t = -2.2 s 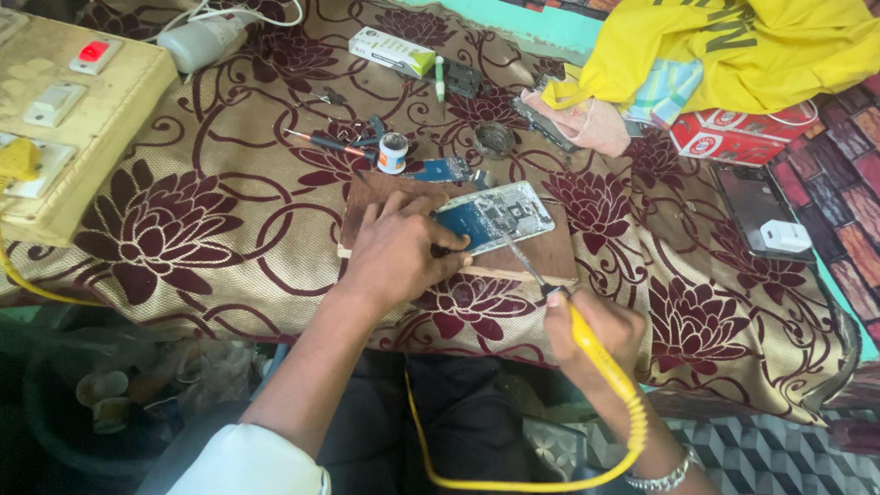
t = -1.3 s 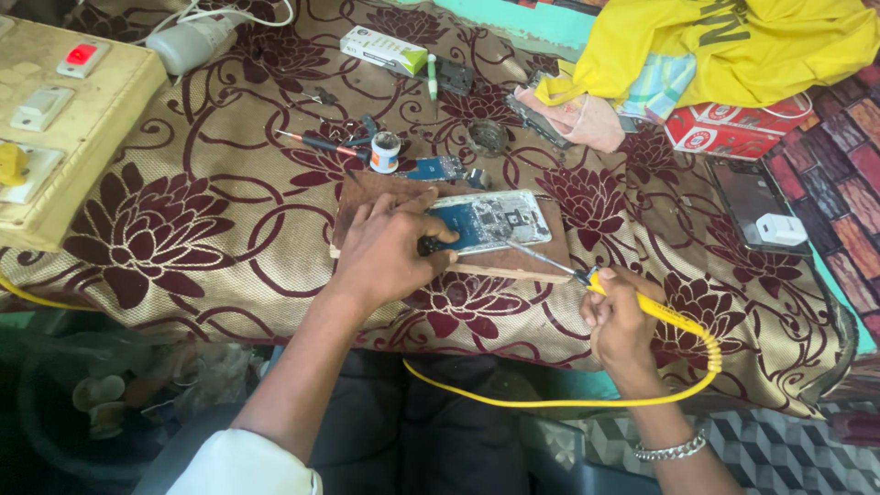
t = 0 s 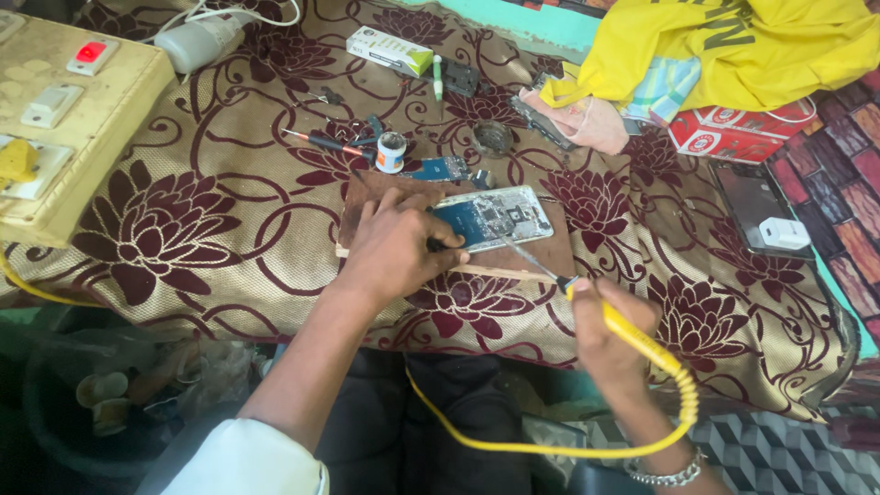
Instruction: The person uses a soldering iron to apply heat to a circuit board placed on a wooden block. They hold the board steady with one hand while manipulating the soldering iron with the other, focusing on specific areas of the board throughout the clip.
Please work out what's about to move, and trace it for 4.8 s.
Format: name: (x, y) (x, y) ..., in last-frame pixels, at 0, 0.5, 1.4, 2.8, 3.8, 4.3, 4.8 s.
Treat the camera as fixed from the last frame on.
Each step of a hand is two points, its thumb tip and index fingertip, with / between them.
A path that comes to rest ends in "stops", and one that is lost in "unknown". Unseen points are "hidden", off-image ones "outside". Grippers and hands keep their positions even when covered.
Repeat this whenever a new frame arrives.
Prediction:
yellow soldering iron: (597, 304) (613, 283) (597, 313) (583, 320) (584, 307) (581, 302) (583, 299)
right hand: (579, 282)/(590, 314) (616, 257)/(603, 280) (583, 293)/(600, 323) (563, 295)/(587, 321) (569, 286)/(584, 319) (565, 283)/(584, 316) (565, 278)/(583, 312)

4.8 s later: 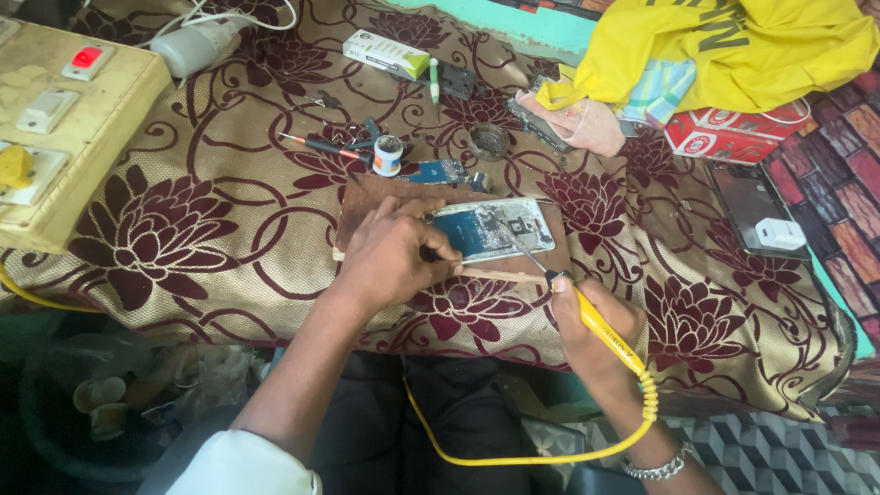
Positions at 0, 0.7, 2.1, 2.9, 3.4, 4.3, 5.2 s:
yellow soldering iron: (579, 301) (579, 303) (599, 338) (611, 314) (610, 313) (617, 317) (618, 313)
opened phone with blue circuit board: (490, 230) (489, 229) (487, 240) (488, 239) (490, 239) (487, 250) (489, 248)
left hand: (450, 275)/(456, 256) (453, 276)/(455, 259) (446, 279)/(450, 261) (464, 287)/(454, 221) (459, 286)/(456, 226) (441, 265)/(448, 223) (448, 298)/(452, 234)
right hand: (562, 281)/(579, 315) (555, 286)/(571, 316) (580, 318)/(596, 336) (595, 300)/(590, 322) (595, 299)/(586, 321) (599, 302)/(590, 324) (597, 301)/(599, 329)

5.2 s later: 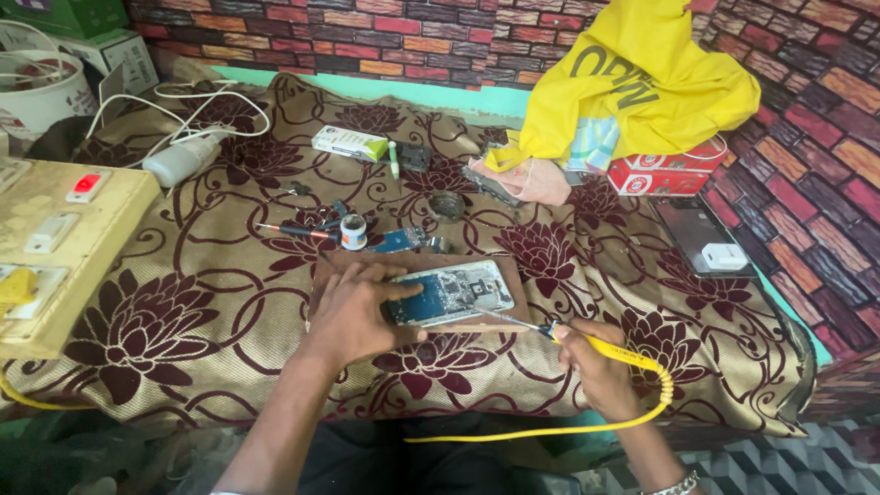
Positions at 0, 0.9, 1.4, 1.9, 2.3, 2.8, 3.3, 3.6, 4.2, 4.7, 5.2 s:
yellow soldering iron: (583, 340) (559, 368) (573, 352) (577, 346) (584, 342) (581, 339) (579, 339) (579, 339) (576, 332) (567, 332) (567, 330)
right hand: (562, 331)/(569, 357) (535, 356)/(552, 370) (560, 335)/(555, 360) (565, 326)/(568, 355) (573, 321)/(570, 343) (567, 323)/(561, 338) (564, 320)/(564, 339) (564, 322)/(562, 338) (571, 311)/(564, 347) (559, 311)/(553, 344) (556, 310)/(553, 342)

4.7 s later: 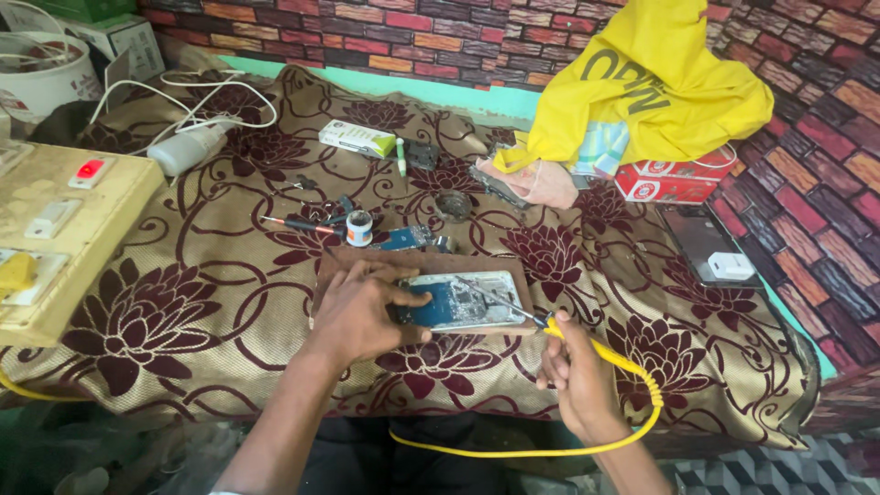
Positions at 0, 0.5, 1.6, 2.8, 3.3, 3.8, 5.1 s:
yellow soldering iron: (572, 337) (573, 335) (583, 363) (572, 366) (569, 356) (569, 362) (576, 351)
right hand: (565, 316)/(558, 349) (562, 314)/(557, 347) (560, 340)/(559, 364) (547, 350)/(561, 364) (543, 346)/(549, 352) (544, 347)/(556, 359) (559, 330)/(555, 361)

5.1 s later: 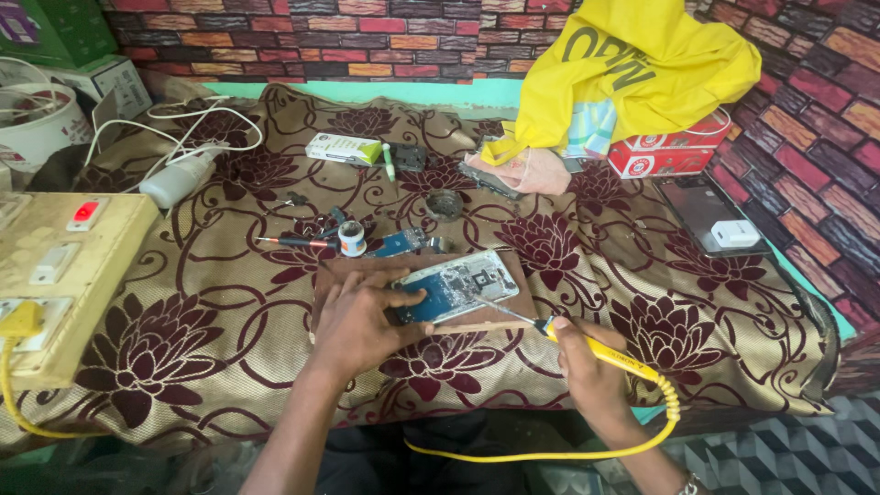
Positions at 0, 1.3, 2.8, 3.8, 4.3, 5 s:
yellow soldering iron: (580, 341) (561, 356) (564, 339) (570, 359) (572, 367) (570, 358)
right hand: (561, 321)/(560, 352) (533, 344)/(539, 344) (541, 324)/(548, 353) (546, 347)/(551, 351) (545, 347)/(560, 362) (546, 341)/(569, 362)

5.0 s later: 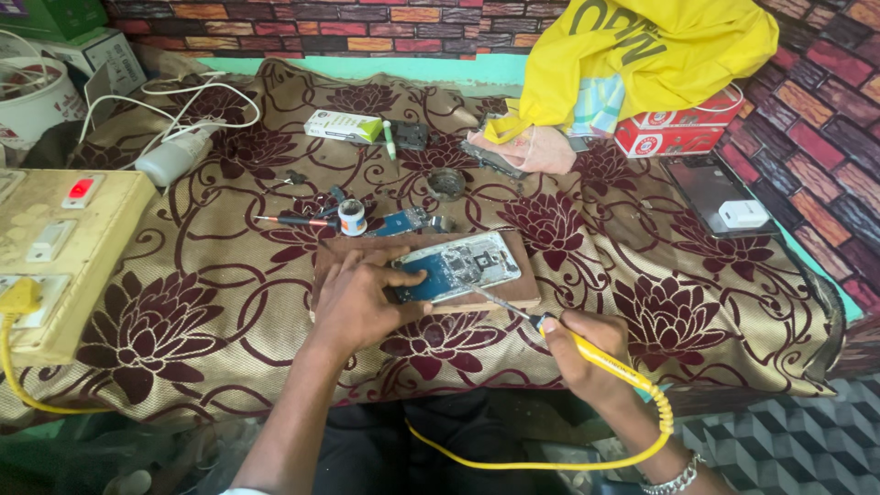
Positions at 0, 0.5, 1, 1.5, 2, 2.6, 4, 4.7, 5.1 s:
yellow soldering iron: (572, 341) (588, 326) (599, 324) (595, 320) (585, 318) (598, 314) (582, 306) (573, 307) (577, 316)
right hand: (548, 324)/(571, 345) (568, 309)/(567, 337) (579, 309)/(581, 337) (573, 305)/(575, 333) (565, 304)/(562, 328) (582, 298)/(580, 320) (566, 289)/(557, 314) (555, 297)/(554, 323) (561, 303)/(558, 328)

